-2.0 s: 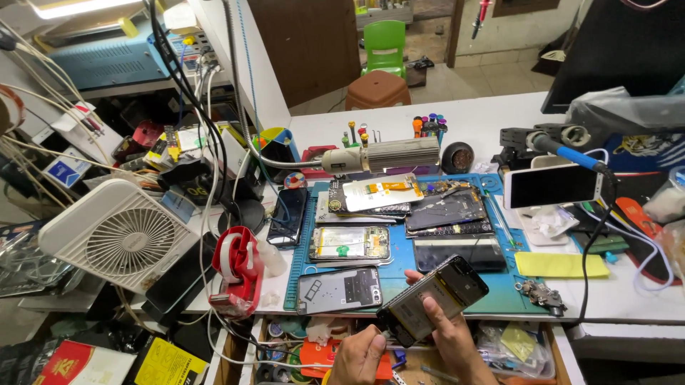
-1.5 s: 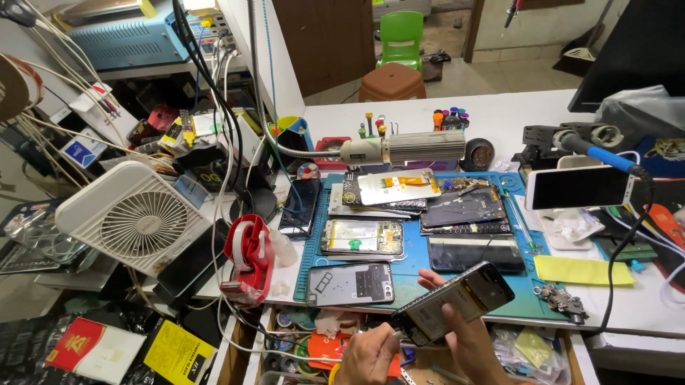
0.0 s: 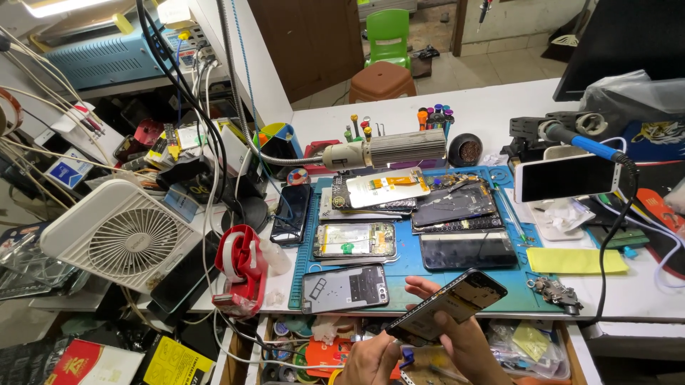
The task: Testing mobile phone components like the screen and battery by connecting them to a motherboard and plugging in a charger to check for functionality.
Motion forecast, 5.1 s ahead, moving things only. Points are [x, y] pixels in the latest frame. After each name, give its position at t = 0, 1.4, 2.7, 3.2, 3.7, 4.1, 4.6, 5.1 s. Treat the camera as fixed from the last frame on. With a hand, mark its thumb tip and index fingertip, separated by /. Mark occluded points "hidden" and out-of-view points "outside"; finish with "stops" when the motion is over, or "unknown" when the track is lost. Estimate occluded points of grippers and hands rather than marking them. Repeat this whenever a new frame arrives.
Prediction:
opened phone with exposed battery: [447, 307] [437, 296] [437, 295] [437, 295] [437, 295] [438, 294] [439, 295] [444, 293]
left hand: [397, 335]/[399, 357] [390, 330]/[384, 358] [393, 331]/[385, 356] [392, 331]/[383, 355] [393, 331]/[386, 355] [395, 332]/[385, 355] [396, 333]/[386, 355] [404, 336]/[400, 336]
right hand: [435, 307]/[411, 282] [424, 306]/[407, 310] [424, 303]/[409, 298] [425, 304]/[409, 299] [426, 303]/[412, 298] [425, 303]/[411, 291] [426, 303]/[412, 298] [430, 298]/[416, 296]

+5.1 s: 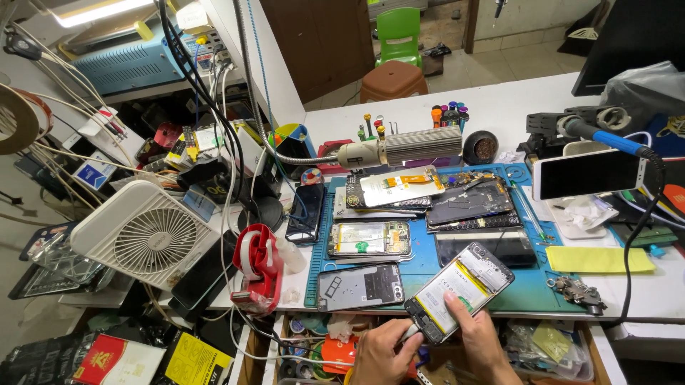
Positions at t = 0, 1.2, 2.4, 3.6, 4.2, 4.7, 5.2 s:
opened phone with exposed battery: [459, 292] [486, 294] [476, 375] [502, 336] [527, 315] [522, 323] [501, 290]
left hand: [419, 334]/[414, 334] [368, 381]/[378, 344] [460, 325]/[455, 312] [382, 280]/[378, 270] [396, 359]/[407, 363] [363, 334]/[369, 343] [336, 356]/[339, 350]
right hand: [445, 296]/[430, 294] [476, 299]/[475, 279] [469, 363]/[445, 342] [526, 290]/[465, 286] [558, 285]/[515, 262] [552, 290]/[499, 276] [503, 279]/[502, 253]

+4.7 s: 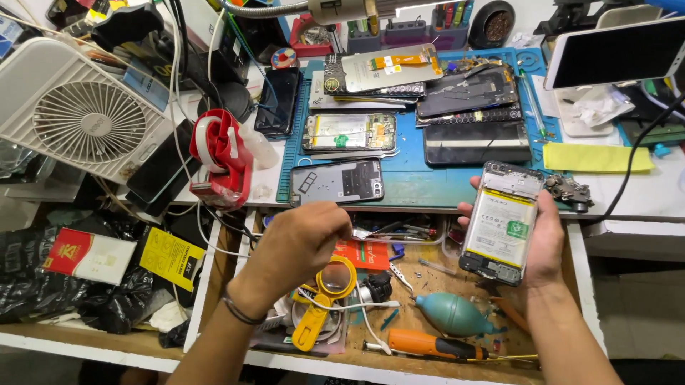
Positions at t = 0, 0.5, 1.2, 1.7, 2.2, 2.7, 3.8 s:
opened phone with exposed battery: [502, 222] [485, 190] [485, 202] [498, 201] [501, 200] [496, 203] [442, 226]
black precision screwdriver: hidden hidden hidden hidden [391, 237] hidden [385, 172]
left hand: [333, 230]/[339, 238] [304, 250]/[307, 244] [273, 290]/[260, 290] [381, 261]/[364, 279] [467, 314]/[472, 322] [395, 240]/[400, 240] [396, 189]/[372, 159]
right hand: [542, 190]/[486, 176] [491, 178]/[494, 152] [499, 182]/[485, 182] [516, 168]/[490, 178] [526, 166]/[493, 173] [518, 167]/[484, 178] [443, 218]/[463, 162]

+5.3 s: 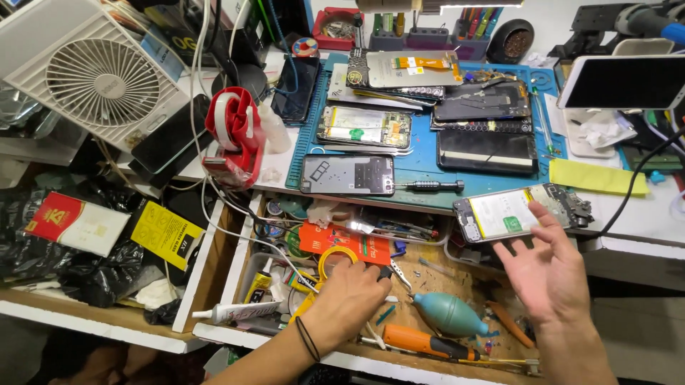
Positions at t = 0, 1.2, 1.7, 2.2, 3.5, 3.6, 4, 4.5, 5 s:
black OPPO smartphone: [173, 135] [175, 128] [139, 144] [401, 211] [423, 214] [423, 215] [407, 218] [370, 183] [362, 170]
white charging cable: [185, 187] [185, 187] [151, 268] [181, 188] [179, 187] [181, 186] [181, 186] stops
left hand: [371, 293]/[375, 293] [185, 164]/[151, 143] [161, 195]/[97, 167] [315, 242]/[315, 256] [355, 263]/[329, 276] [349, 266]/[325, 280] [369, 292]/[336, 178] [350, 239]/[328, 157] [338, 222]/[313, 143]
right hand: [530, 228]/[534, 205] [562, 248]/[560, 243] [454, 252]/[448, 215] [408, 204]/[385, 196] [426, 211]/[403, 205] [422, 212]/[399, 205] [398, 220]/[377, 218] [429, 233]/[388, 199] [417, 258]/[375, 194]

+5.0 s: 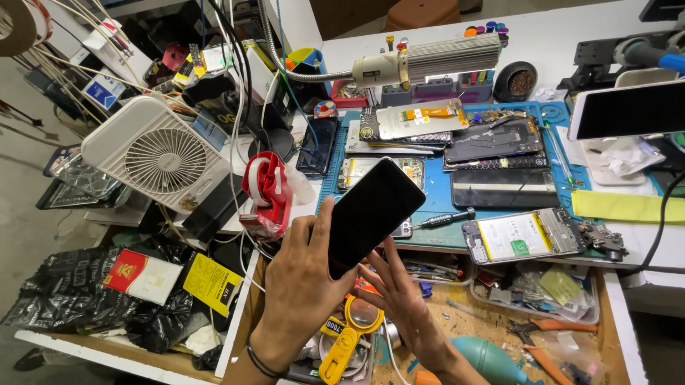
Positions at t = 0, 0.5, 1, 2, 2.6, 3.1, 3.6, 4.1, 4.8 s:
black OPPO smartphone: [369, 217] [397, 262] [395, 264] [400, 265] stops
white charging cable: [225, 241] [228, 240] [255, 318] stops
left hand: [356, 264]/[326, 197] [368, 309]/[375, 228] [409, 296]/[392, 226] [382, 306]/[372, 220] [410, 302]/[399, 226] [408, 290]/[405, 229] stops
right hand: [421, 298]/[386, 237] [471, 251]/[400, 236] [458, 258]/[405, 238] [465, 260]/[409, 228] [455, 264]/[411, 244] stops

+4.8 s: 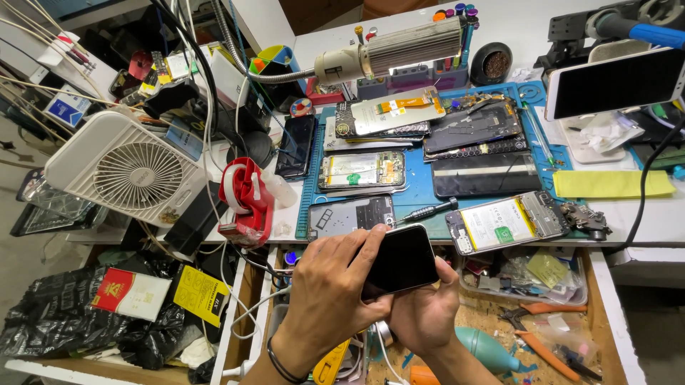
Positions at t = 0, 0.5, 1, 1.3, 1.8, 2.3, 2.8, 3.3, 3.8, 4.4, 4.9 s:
black OPPO smartphone: [383, 264] [384, 264] [385, 265] [386, 264] [386, 264] [386, 264] [384, 263] [371, 265] [161, 222] [201, 201] [198, 209]
white charging cable: [238, 325] [238, 325] [238, 325] [239, 324] [239, 325] [239, 324] [240, 324] [227, 326] [187, 339] [203, 317] [146, 298]
left hand: [388, 287]/[383, 226] [387, 286]/[383, 226] [387, 287]/[384, 226] [389, 285]/[385, 226] [388, 286]/[384, 226] [388, 288]/[385, 226] [388, 287]/[386, 226] [353, 308]/[335, 234] [167, 259]/[131, 225] [208, 228]/[177, 201] [304, 246]/[309, 271]
right hand: [439, 257]/[393, 241] [438, 256]/[392, 242] [439, 257]/[393, 241] [440, 258]/[393, 241] [439, 258]/[392, 241] [439, 257]/[393, 242] [439, 257]/[393, 242] [443, 254]/[378, 230] [443, 251]/[373, 225] [448, 244]/[379, 221] [489, 233]/[479, 249]

